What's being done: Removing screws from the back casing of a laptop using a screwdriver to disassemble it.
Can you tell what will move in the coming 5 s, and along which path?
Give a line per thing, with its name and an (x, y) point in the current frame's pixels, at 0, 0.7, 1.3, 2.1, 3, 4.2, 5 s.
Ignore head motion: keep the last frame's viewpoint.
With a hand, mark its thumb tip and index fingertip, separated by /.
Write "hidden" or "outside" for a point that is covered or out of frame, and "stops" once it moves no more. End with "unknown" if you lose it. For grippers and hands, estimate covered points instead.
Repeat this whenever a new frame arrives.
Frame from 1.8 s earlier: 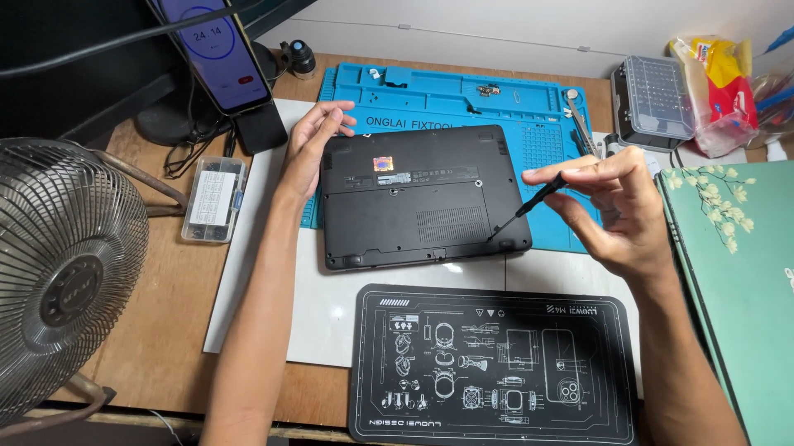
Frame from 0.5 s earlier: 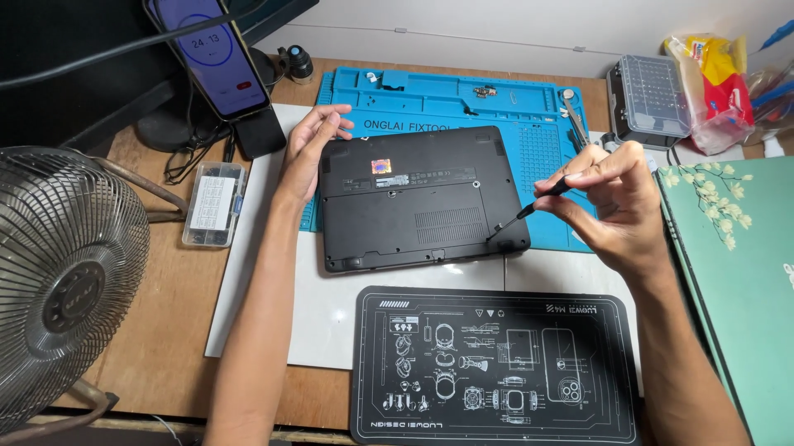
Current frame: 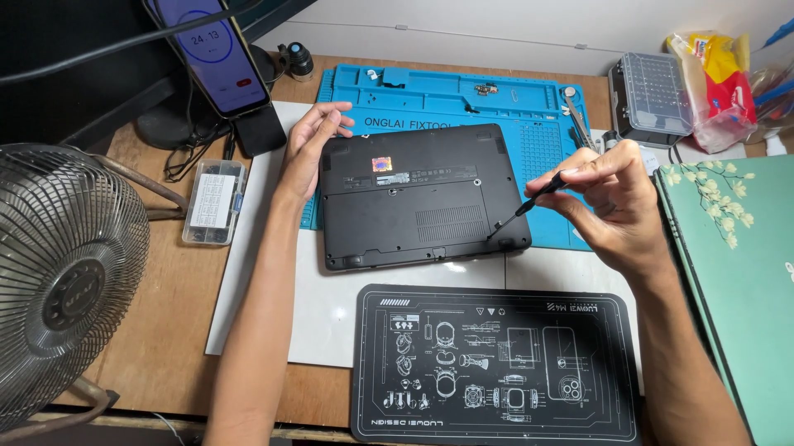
black precision screwdriver: (527, 206) (528, 207) (530, 184) (551, 145) (551, 134) (547, 129) (542, 125)
right hand: (546, 204)/(577, 181) (545, 206)/(577, 185) (536, 178)/(576, 142) (553, 128)/(608, 112) (569, 105)/(606, 90) (554, 104)/(595, 82) (551, 108)/(587, 76)

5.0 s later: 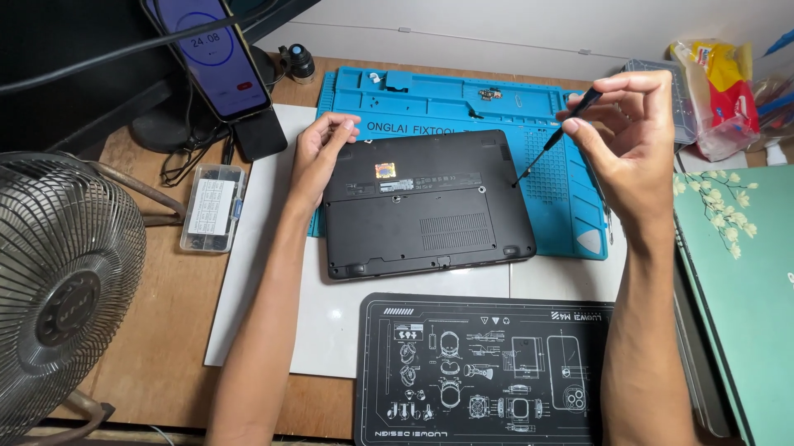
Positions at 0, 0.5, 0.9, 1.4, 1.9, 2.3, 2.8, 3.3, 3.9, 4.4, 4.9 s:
black precision screwdriver: (556, 136) (568, 131) (520, 120) (459, 142) (449, 149) (540, 75) (541, 78) (540, 83) (539, 84) (541, 76) (538, 75)
left hand: (350, 123)/(360, 122) (350, 122)/(360, 121) (376, 148)/(381, 136) (385, 165)/(383, 157) (389, 171)/(389, 153) (384, 153)/(385, 135) (380, 150)/(383, 136) (378, 147)/(383, 136) (377, 144)/(382, 135) (374, 143)/(380, 137) (370, 139)/(373, 146)
right hand: (565, 119)/(604, 88) (587, 109)/(628, 84) (552, 106)/(599, 104) (493, 128)/(534, 128) (482, 136)/(519, 130) (561, 59)/(582, 36) (566, 55)/(585, 33) (543, 54)/(586, 39) (548, 53)/(584, 39) (562, 53)/(583, 28) (558, 51)/(580, 28)

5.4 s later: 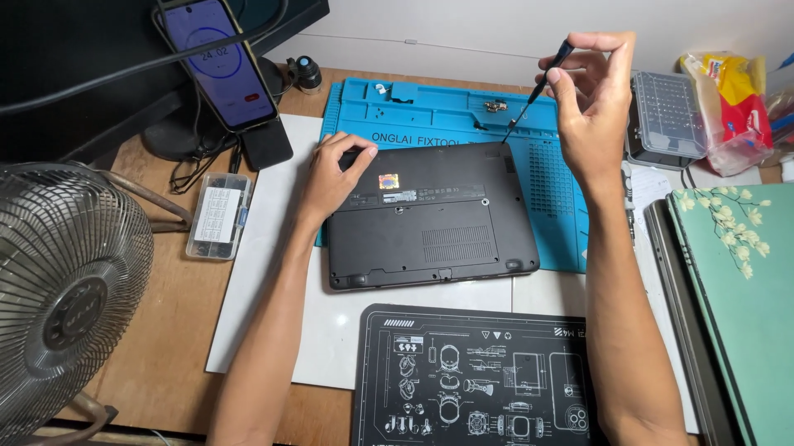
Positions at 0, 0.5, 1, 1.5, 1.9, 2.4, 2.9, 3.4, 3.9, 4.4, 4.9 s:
right hand: (555, 67)/(576, 45) (549, 67)/(588, 48) (567, 62)/(591, 43) (568, 63)/(592, 42) (567, 62)/(588, 40) (568, 59)/(587, 38) (553, 58)/(584, 42) (557, 55)/(588, 41) (552, 53)/(592, 44) (556, 52)/(588, 43) (552, 58)/(579, 41)

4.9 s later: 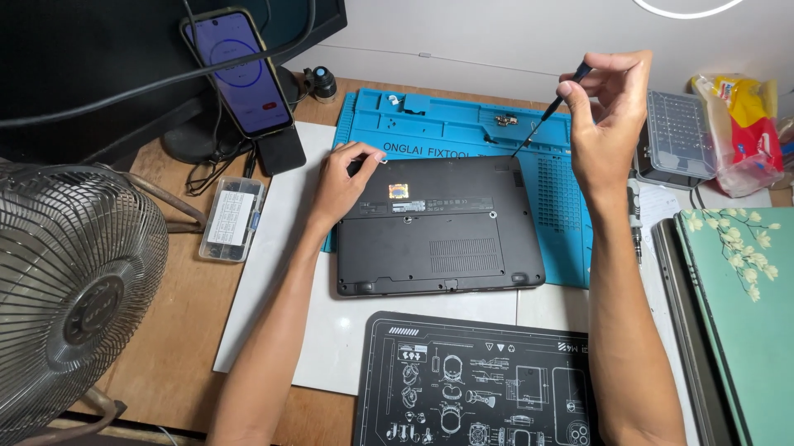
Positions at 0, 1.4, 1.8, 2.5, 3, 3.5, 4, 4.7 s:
black precision screwdriver: (551, 109) (524, 103) (458, 119) (478, 121) stops
right hand: (565, 78)/(592, 63) (536, 87)/(569, 65) (466, 108)/(487, 85) (473, 103)/(510, 82) (493, 91)/(506, 79) (478, 97)/(508, 77) (483, 92)/(507, 78) (491, 93)/(506, 79)

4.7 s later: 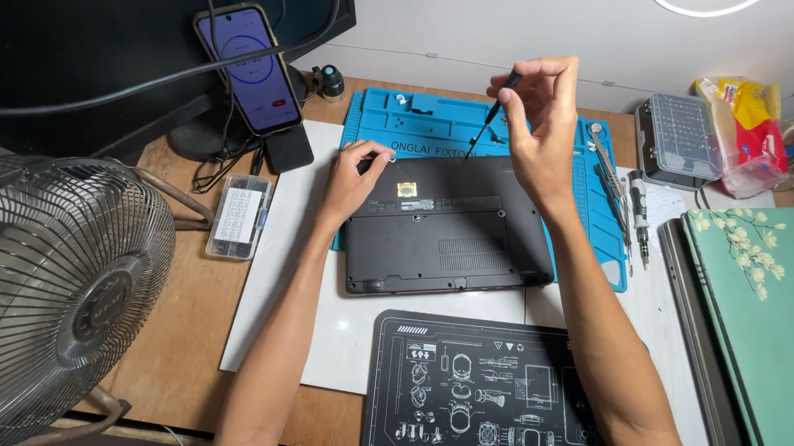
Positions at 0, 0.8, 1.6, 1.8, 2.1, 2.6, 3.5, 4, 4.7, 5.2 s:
black precision screwdriver: (491, 114) (489, 116) (496, 109) (498, 109) (504, 105) (499, 113) (429, 262) (430, 259) (436, 265) (435, 265)
right hand: (506, 87)/(522, 74) (495, 90)/(519, 76) (498, 93)/(530, 68) (512, 90)/(531, 63) (523, 86)/(544, 61) (520, 91)/(556, 72) (439, 266)/(469, 249) (438, 268)/(452, 248) (447, 263)/(478, 248) (437, 271)/(456, 251)

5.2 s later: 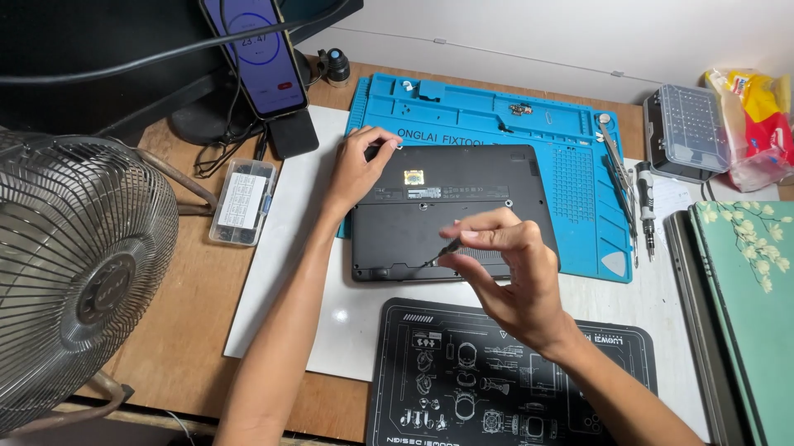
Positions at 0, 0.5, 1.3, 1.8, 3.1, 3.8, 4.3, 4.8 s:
black precision screwdriver: (445, 251) (443, 251) (449, 251) (438, 243) (436, 175) (439, 172) (436, 174) (415, 203)
left hand: (394, 142)/(402, 145) (394, 142)/(402, 144) (394, 142)/(403, 142) (393, 141)/(401, 143) (392, 141)/(401, 145) (392, 138)/(403, 140) (371, 121)/(385, 119) (372, 120)/(387, 117)
right hand: (447, 258)/(467, 237) (450, 251)/(463, 236) (458, 250)/(477, 235) (445, 249)/(455, 215) (443, 165)/(467, 132) (446, 161)/(473, 125) (433, 172)/(461, 132) (416, 201)/(455, 158)

